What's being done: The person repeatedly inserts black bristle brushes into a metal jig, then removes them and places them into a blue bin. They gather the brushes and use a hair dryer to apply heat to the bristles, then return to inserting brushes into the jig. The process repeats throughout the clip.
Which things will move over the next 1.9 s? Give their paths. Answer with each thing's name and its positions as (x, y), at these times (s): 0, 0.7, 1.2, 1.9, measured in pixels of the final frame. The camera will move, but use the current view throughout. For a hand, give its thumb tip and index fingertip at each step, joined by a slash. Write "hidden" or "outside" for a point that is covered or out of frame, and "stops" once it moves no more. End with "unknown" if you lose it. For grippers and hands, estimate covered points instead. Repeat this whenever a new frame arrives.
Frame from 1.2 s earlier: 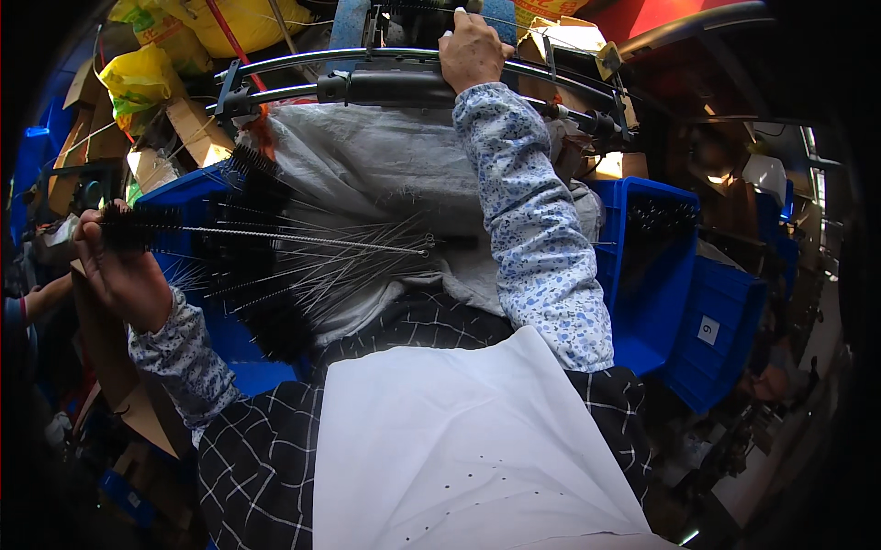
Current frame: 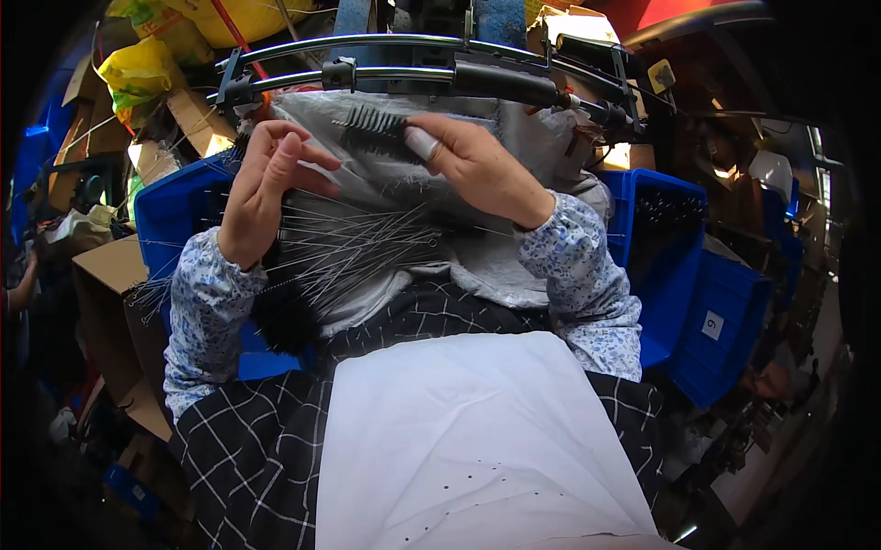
black bristle brush with wire handle: (379, 126) (500, 14) (508, 9) (453, 3)
black bristle brush with wire handle: hidden (231, 217) (86, 237) (96, 250)
black sliding jig carriage: (504, 81) (498, 78) (499, 81) (436, 73)
left hand: (285, 142)/(300, 139) (209, 203)/(206, 203) (59, 241)/(57, 226) (51, 263)/(50, 238)
right hand: (428, 129)/(418, 120) (517, 26)/(517, 12) (532, 28)/(543, 6) (481, 21)/(493, 1)

